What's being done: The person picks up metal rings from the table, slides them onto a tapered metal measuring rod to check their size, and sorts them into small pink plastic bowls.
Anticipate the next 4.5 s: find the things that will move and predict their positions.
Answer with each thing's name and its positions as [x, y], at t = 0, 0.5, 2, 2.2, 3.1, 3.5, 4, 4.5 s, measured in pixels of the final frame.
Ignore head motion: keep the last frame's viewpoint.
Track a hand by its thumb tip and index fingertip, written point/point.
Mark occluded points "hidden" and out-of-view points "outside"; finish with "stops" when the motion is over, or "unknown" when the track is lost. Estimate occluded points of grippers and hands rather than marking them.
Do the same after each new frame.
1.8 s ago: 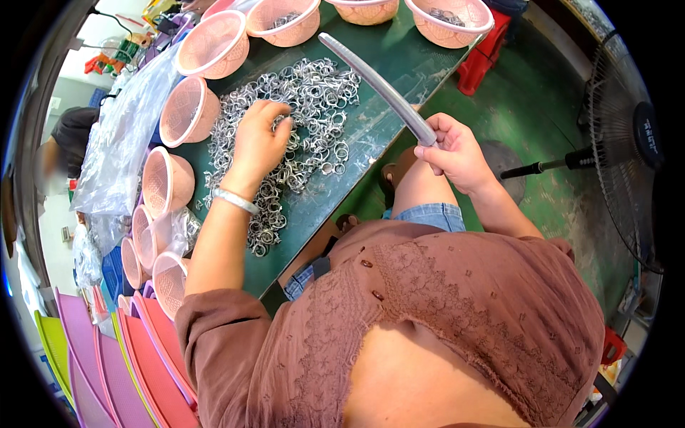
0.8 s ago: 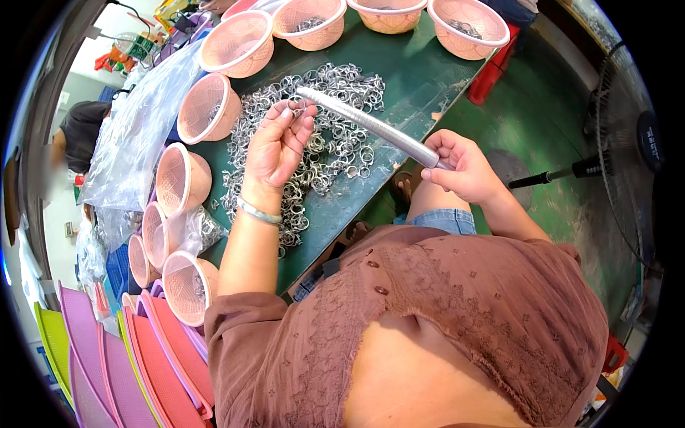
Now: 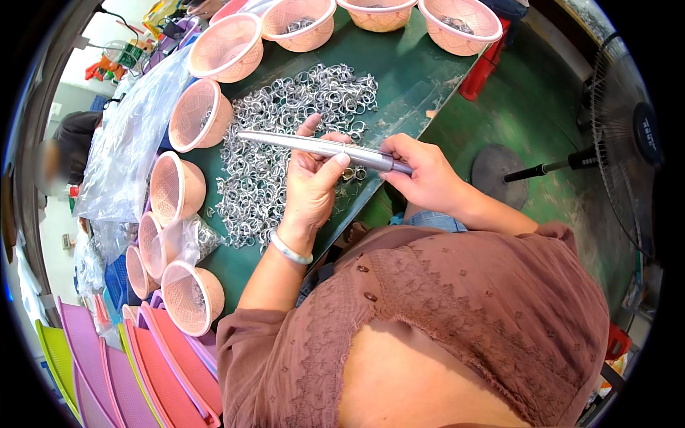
tapered metal ring sizing rod: [326, 148] [315, 154] [381, 108] [384, 107] [373, 102] [353, 106] [324, 121] [318, 128]
silver metal ring: hidden hidden hidden hidden [292, 73] [342, 102] [335, 121] [331, 129]
left hand: [348, 158]/[318, 116] [343, 166]/[308, 112] [291, 106]/[286, 104] [273, 120]/[270, 121] [281, 74]/[285, 73] [338, 105]/[332, 75] [335, 137]/[335, 108] [334, 144]/[332, 117]
right hand: [388, 174]/[387, 156] [387, 168]/[384, 151] [424, 149]/[426, 129] [427, 147]/[429, 128] [416, 141]/[417, 124] [405, 141]/[408, 123] [402, 143]/[399, 123] [398, 145]/[394, 127]

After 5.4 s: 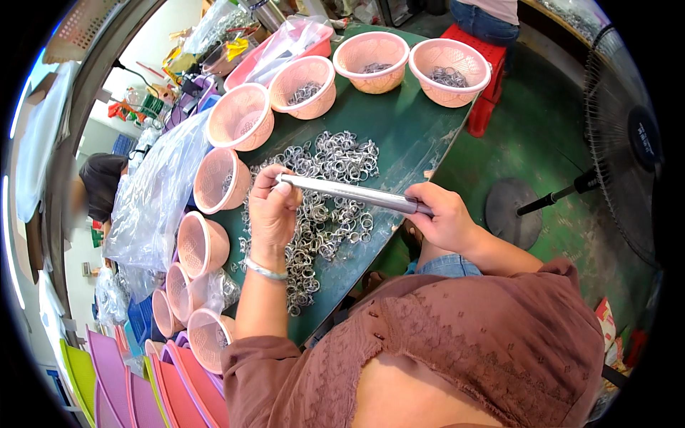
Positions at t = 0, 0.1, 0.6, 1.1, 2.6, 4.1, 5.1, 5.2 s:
tapered metal ring sizing rod: [355, 193] [366, 189] [408, 148] [430, 130] [388, 177] [336, 209] [402, 157] [408, 153]
silver metal ring: [280, 179] [285, 172] [276, 77] hidden hidden hidden hidden hidden
silver metal ring: hidden hidden hidden hidden [317, 156] [350, 210] hidden hidden
left hand: [290, 186]/[286, 171] [287, 175]/[285, 162] [289, 81]/[272, 67] [365, 45]/[348, 39] [307, 153]/[313, 155] [352, 221]/[348, 195] [350, 139]/[349, 130] [358, 145]/[359, 135]
right hand: [409, 214]/[409, 198] [418, 212]/[418, 196] [445, 191]/[450, 173] [456, 185]/[464, 166] [429, 211]/[432, 194] [406, 218]/[402, 207] unknown

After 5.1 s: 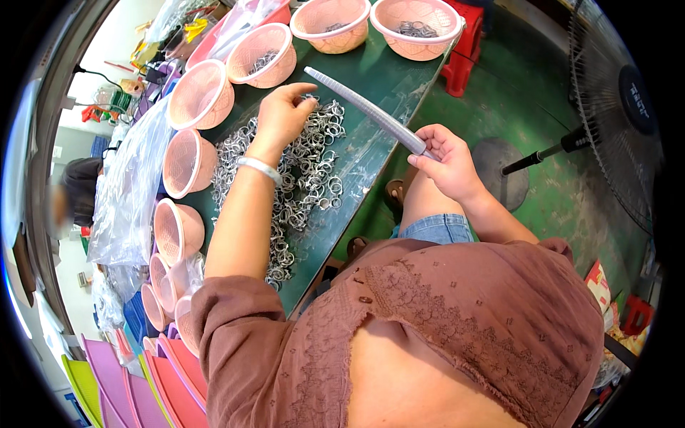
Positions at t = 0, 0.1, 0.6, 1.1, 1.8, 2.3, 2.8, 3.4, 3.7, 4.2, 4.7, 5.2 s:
tapered metal ring sizing rod: [370, 114] [376, 110] [373, 118] [355, 135] [318, 148] [323, 148] [386, 115] [391, 114] [373, 125] [337, 134] [324, 147] [337, 141]
silver metal ring: hidden hidden [296, 96] [319, 123] [336, 148] [337, 147] [299, 116] hidden hidden hidden hidden hidden
silver metal ring: hidden hidden hidden hidden hidden hidden hidden [321, 90] [298, 95] [337, 132] [330, 148] [299, 133]
left hand: [313, 102]/[313, 92] [323, 107]/[324, 97] [289, 94]/[294, 94] [314, 124]/[318, 112] [339, 162]/[337, 134] [340, 160]/[337, 134] [294, 101]/[299, 98] [316, 90]/[322, 87] [290, 99]/[301, 94] [337, 147]/[339, 120] [331, 162]/[330, 130] [301, 139]/[303, 121]

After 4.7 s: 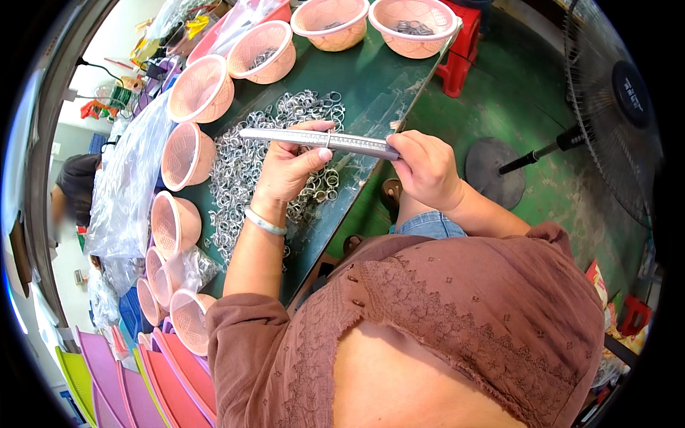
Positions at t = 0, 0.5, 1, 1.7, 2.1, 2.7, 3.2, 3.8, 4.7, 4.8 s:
tapered metal ring sizing rod: [321, 139] [334, 134] [381, 106] [395, 100] [385, 113] [341, 140] [310, 163] [311, 162] [376, 113] [377, 114]
silver metal ring: [327, 140] [298, 125] hidden hidden hidden hidden hidden hidden hidden hidden
silver metal ring: hidden hidden hidden [334, 99] [329, 94] [338, 140] [316, 164] [317, 162] hidden hidden
left hand: [328, 154]/[328, 123] [299, 130]/[302, 113] [244, 18]/[250, 26] [327, 108]/[336, 91] [328, 101]/[326, 94] [337, 152]/[337, 115] [319, 179]/[318, 151] [317, 174]/[317, 149] [336, 119]/[331, 113] [338, 121]/[332, 117]
right hand: [397, 157]/[394, 141] [393, 161]/[392, 141] [417, 150]/[421, 132] [429, 146]/[433, 131] [420, 156]/[424, 139] [397, 167]/[397, 150] [389, 172]/[378, 158] [387, 168]/[380, 155] [414, 154]/[418, 138] [414, 154]/[418, 138]

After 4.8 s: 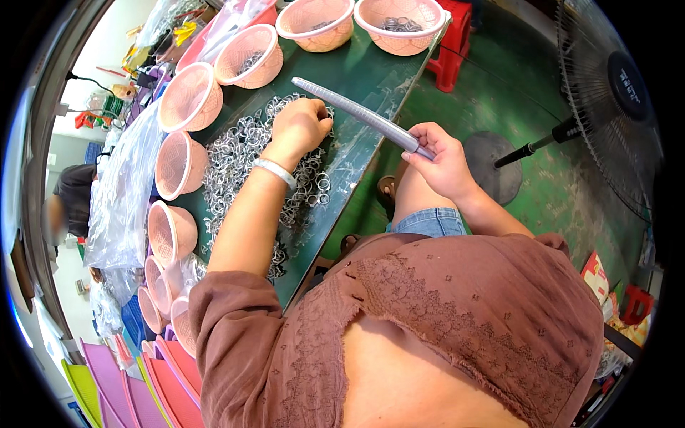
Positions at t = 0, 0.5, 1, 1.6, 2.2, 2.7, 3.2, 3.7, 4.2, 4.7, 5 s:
tapered metal ring sizing rod: [366, 114] [363, 118] [362, 117] [358, 109] [367, 112] [372, 107] [371, 110] [378, 108] stops
left hand: [328, 124]/[322, 119] [316, 139]/[327, 120] [308, 132]/[298, 117] [242, 209]/[221, 205] [180, 248]/[169, 243] [322, 115]/[332, 110] [314, 130]/[326, 115] [284, 49]/[295, 41] [234, 30]/[260, 19] [292, 69]/[295, 58] [322, 117]/[321, 109]

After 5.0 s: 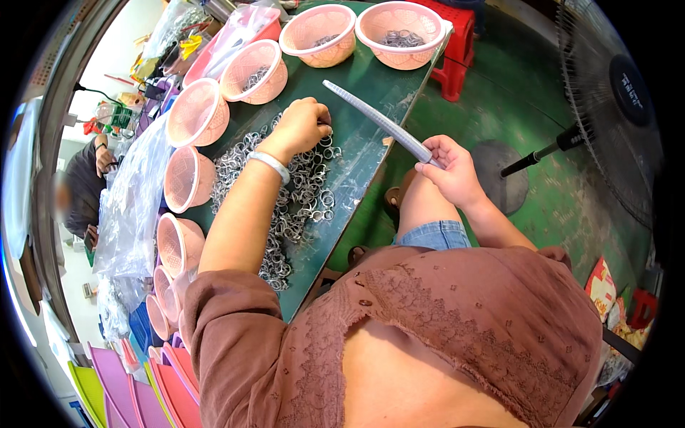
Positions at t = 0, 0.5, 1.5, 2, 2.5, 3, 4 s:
tapered metal ring sizing rod: [386, 123] [379, 134] [329, 148] [332, 147] [388, 124] [388, 124] [369, 147]
silver metal ring: hidden [301, 103] [346, 150] [346, 149] [297, 120] hidden hidden
silver metal ring: hidden hidden [339, 116] [339, 116] [339, 116] [325, 117] [296, 120]
left hand: [327, 132]/[327, 124] [294, 99]/[299, 97] [350, 163]/[348, 134] [347, 161]/[345, 134] [291, 106]/[294, 103] [341, 107]/[329, 108] [286, 118]/[282, 107]
right hand: [420, 167]/[419, 149] [414, 173]/[416, 157] [403, 170]/[401, 152] [404, 168]/[400, 151] [424, 164]/[429, 147] [423, 163]/[428, 147] [413, 181]/[415, 164]

